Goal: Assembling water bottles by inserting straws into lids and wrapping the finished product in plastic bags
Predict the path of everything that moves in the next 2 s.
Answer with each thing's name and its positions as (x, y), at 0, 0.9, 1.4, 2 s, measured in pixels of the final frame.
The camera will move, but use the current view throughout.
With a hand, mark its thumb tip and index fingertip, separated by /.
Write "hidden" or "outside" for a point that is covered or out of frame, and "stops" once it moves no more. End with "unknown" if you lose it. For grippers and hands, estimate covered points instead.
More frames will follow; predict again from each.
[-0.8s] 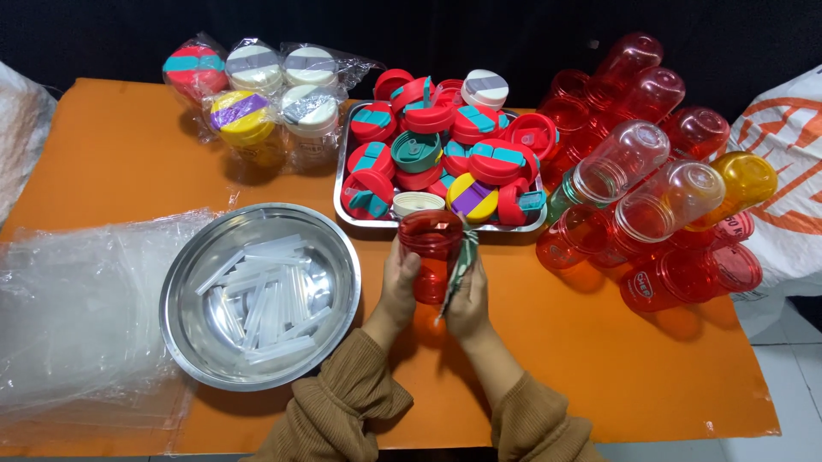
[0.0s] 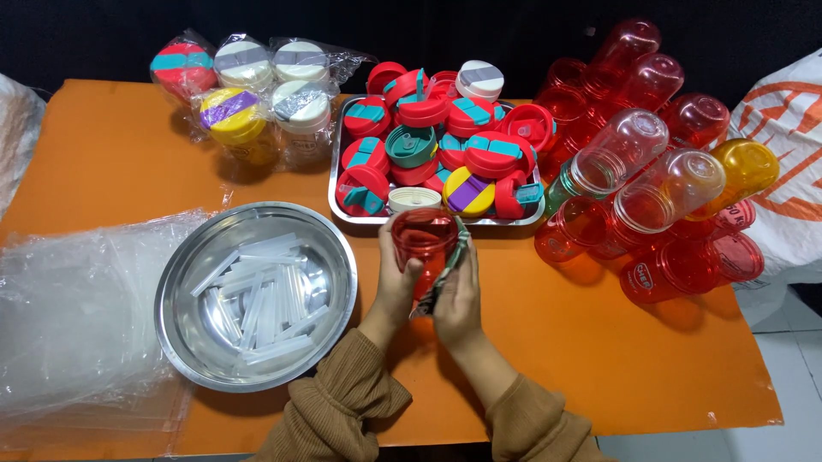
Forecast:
red translucent bottle: (424, 253) (416, 245) (441, 277) (419, 258)
green and white patterned cloth: (447, 267) (445, 246) (472, 301) (459, 284)
left hand: (417, 257)/(404, 208) (439, 249)/(402, 213) (442, 305)/(451, 234) (419, 288)/(407, 216)
right hand: (460, 270)/(450, 230) (433, 271)/(446, 229) (473, 256)/(448, 244) (461, 242)/(439, 251)

